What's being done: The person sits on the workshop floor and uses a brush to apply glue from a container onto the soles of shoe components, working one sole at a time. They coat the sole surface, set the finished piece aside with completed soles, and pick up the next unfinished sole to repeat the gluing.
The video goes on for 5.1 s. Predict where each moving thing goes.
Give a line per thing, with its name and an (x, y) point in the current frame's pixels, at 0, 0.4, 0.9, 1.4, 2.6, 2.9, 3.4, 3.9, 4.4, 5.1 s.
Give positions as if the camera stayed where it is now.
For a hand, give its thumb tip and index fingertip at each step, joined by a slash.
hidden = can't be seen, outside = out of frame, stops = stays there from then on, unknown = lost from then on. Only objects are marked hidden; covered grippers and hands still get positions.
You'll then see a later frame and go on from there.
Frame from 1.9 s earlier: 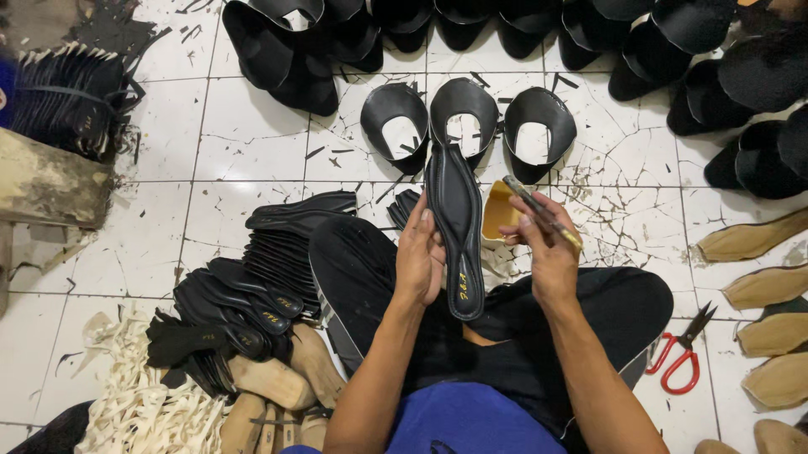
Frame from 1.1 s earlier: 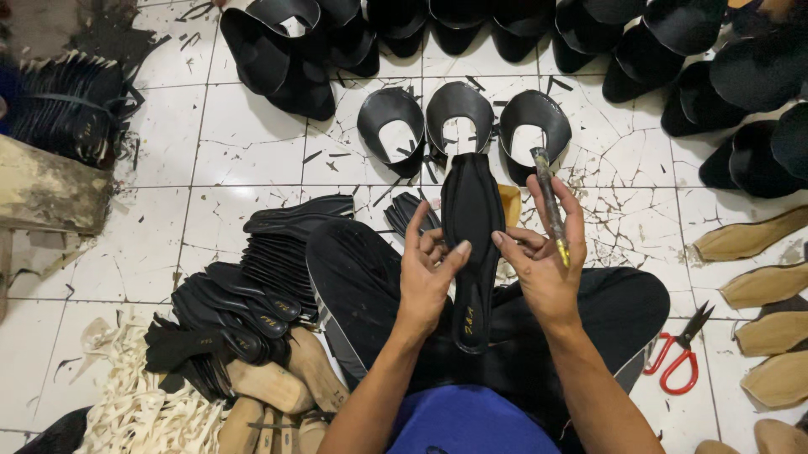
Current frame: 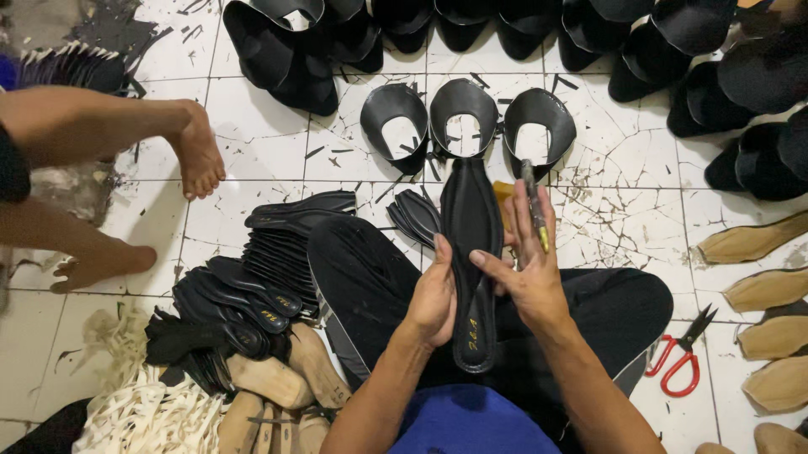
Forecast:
glue brush with yellow-tipped handle: (535, 206) (541, 200) (553, 190) (548, 194) (554, 185) (577, 187) (567, 188) (578, 198) (592, 189) (561, 212)
left hand: (437, 232)/(503, 239) (441, 237)/(503, 238) (436, 241)/(500, 235) (435, 235)/(510, 241) (439, 232)/(524, 249) (435, 239)/(509, 241) (436, 238)/(507, 241) (434, 233)/(516, 239) (437, 238)/(516, 243) (439, 246)/(499, 235)
right hand: (476, 257)/(541, 187) (476, 261)/(545, 177) (474, 268)/(545, 172) (489, 270)/(560, 174) (487, 270)/(565, 169) (488, 269)/(571, 170) (482, 263)/(556, 172) (495, 265)/(578, 173) (494, 259)/(579, 170) (494, 262)/(569, 197)

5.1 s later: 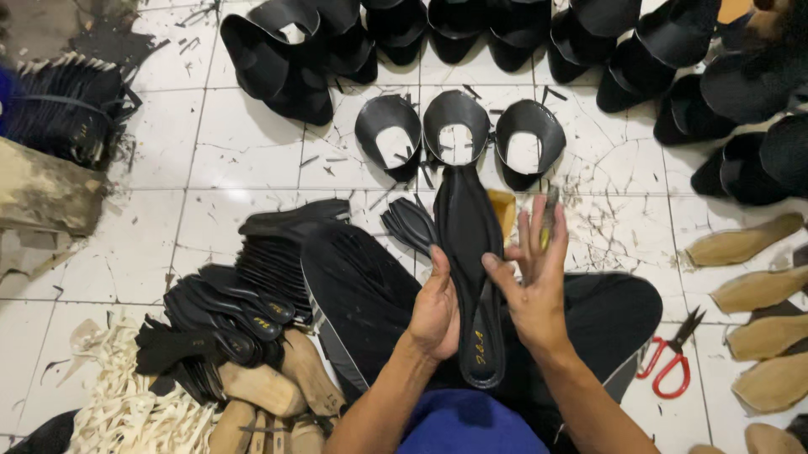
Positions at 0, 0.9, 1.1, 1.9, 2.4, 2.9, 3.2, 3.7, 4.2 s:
glue brush with yellow-tipped handle: (549, 218) (555, 205) (539, 216) (578, 202) (560, 162) (569, 162) (579, 160) (539, 180) (499, 226)
black insole with tan underside: (472, 275) (478, 272) (472, 267) (470, 267) (491, 261) (497, 248) (501, 244) (459, 237) (386, 290)
left hand: (430, 252)/(489, 241) (439, 254)/(498, 248) (429, 244)/(495, 238) (429, 236)/(501, 235) (436, 246)/(464, 241) (427, 267)/(433, 257) (424, 267)/(423, 278) (484, 267)/(453, 216) (347, 267)/(390, 243)
right hand: (484, 267)/(556, 204) (484, 252)/(559, 194) (483, 264)/(554, 196) (501, 247)/(581, 178) (505, 207)/(565, 150) (514, 202)/(581, 150) (522, 197)/(590, 150) (509, 198)/(530, 171) (490, 234)/(491, 226)

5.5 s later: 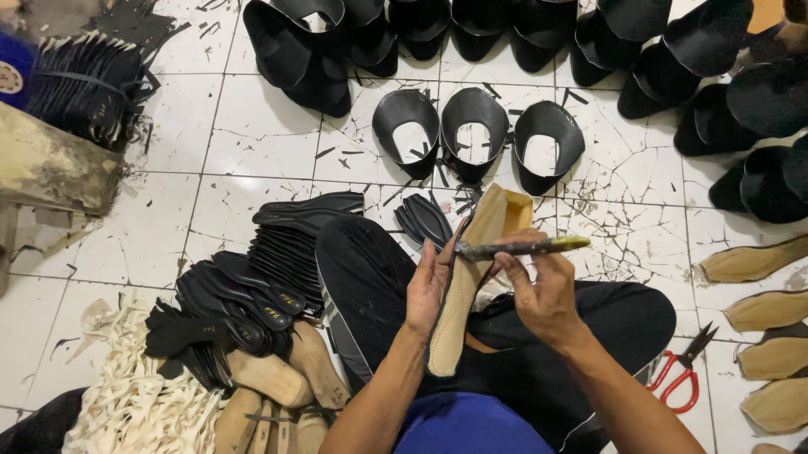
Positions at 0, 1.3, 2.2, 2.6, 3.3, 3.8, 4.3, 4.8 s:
glue brush with yellow-tipped handle: (520, 247) (565, 240) (538, 239) (570, 191) (482, 295) (496, 276) (471, 340) (477, 371)
black insole with tan underside: (463, 280) (433, 243) (413, 277) (455, 292) (453, 262) (451, 261) (445, 253) (434, 242)
left hand: (426, 241)/(472, 224) (406, 224)/(438, 209) (389, 258)/(419, 224) (437, 285)/(471, 243) (410, 239)/(460, 217) (429, 249)/(456, 209) (430, 239)/(447, 207) (413, 232)/(435, 195)
right hand: (499, 256)/(498, 246) (542, 245)/(539, 237) (533, 240)/(538, 236) (543, 196)/(542, 186) (464, 304)/(463, 292) (483, 279)/(477, 271) (457, 338)/(449, 313) (461, 352)/(461, 335)

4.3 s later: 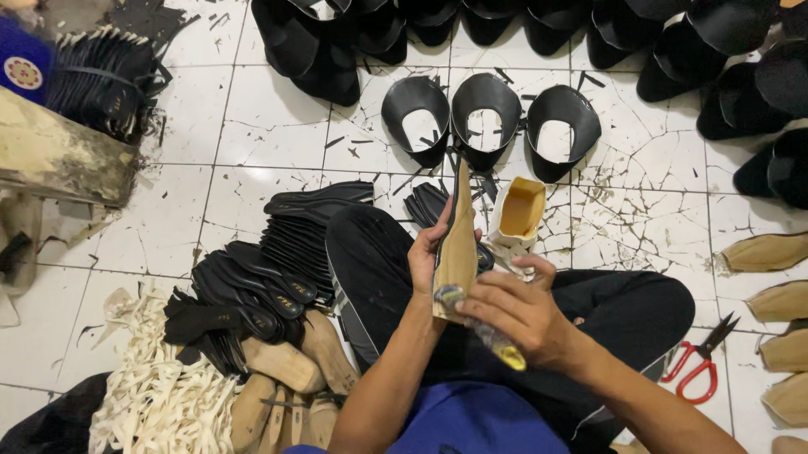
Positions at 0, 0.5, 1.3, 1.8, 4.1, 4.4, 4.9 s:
glue brush with yellow-tipped handle: (481, 328) (487, 359) (501, 322) (565, 265) (690, 298) (620, 266) (597, 259)
black insole with tan underside: (456, 242) (444, 230) (445, 213) (501, 254) outside hidden hidden
left hand: (440, 227)/(457, 195) (422, 220)/(444, 182) (420, 208)/(456, 163) (492, 228)/(538, 219) (336, 193)/(338, 209) (287, 234)/(308, 242) (415, 205)/(398, 187)
right hand: (466, 326)/(458, 301) (471, 340)/(471, 323) (491, 325)/(490, 315) (569, 270)/(553, 262) (686, 293)/(694, 282) (612, 260)/(625, 247) (590, 258)/(607, 242)

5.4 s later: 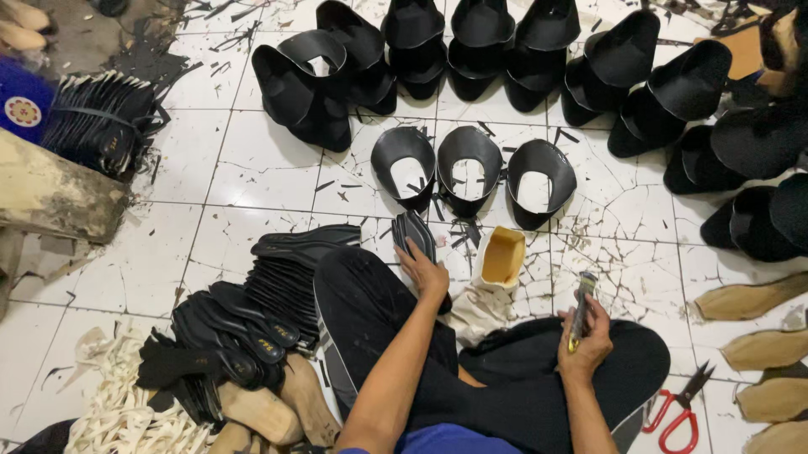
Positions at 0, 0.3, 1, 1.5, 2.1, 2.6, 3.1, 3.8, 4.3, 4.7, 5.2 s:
glue brush with yellow-tipped handle: (581, 311) (567, 283) (521, 277) (593, 252) (512, 308) (472, 404) (478, 407) (513, 261) (583, 250) (553, 263) (474, 364)
black insole with tan underside: (418, 250) (423, 263) (408, 305) (462, 320) (463, 304) (440, 284) (434, 269) (400, 302) (440, 312) (455, 315) (449, 297)
left hand: (444, 255)/(399, 228) (438, 256)/(407, 232) (380, 289)/(401, 254) (446, 301)/(464, 266) (430, 270)/(469, 250) (431, 271)/(434, 230) (418, 257)/(435, 229) (363, 285)/(405, 258) (410, 305)/(450, 265) (428, 306)/(470, 271) (425, 278)/(454, 248)
right hand: (572, 309)/(588, 296) (551, 283)/(555, 274) (517, 280)/(521, 273) (559, 255)/(559, 244) (488, 315)/(488, 301) (456, 390)/(451, 373) (467, 387)/(460, 374) (504, 268)/(513, 263) (554, 257)/(554, 249) (523, 265)/(521, 256) (458, 364)/(454, 350)

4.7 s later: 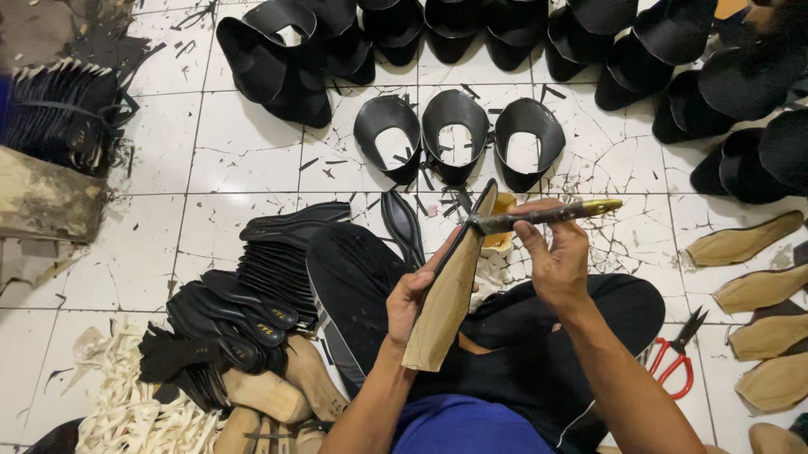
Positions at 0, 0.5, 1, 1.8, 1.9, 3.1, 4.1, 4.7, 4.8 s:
glue brush with yellow-tipped handle: (545, 216) (472, 323) (489, 276) (484, 331) (488, 343) (696, 236) (517, 223) (517, 228) (528, 231)
black insole with tan underside: (449, 277) (442, 261) (442, 260) (433, 243) (426, 241) (678, 233) (655, 230) stops
black insole with tan underside: (403, 227) (403, 227) (403, 227) (403, 227) (403, 227) (445, 233) (464, 260) (430, 270) (455, 269)
left hand: (421, 271)/(462, 232) (417, 244)/(445, 212) (417, 245)/(441, 211) (408, 231)/(441, 208) (404, 231)/(440, 214) (426, 237)/(384, 213) (384, 253)/(411, 228) (375, 266)/(402, 242) (397, 256)/(420, 226)
right hand: (515, 221)/(513, 212) (456, 325)/(451, 312) (479, 278)/(470, 267) (469, 335)/(465, 321) (476, 339)/(475, 324) (690, 214)/(683, 216) (510, 228)/(517, 221) (512, 239)/(520, 233) (519, 237)/(523, 233)

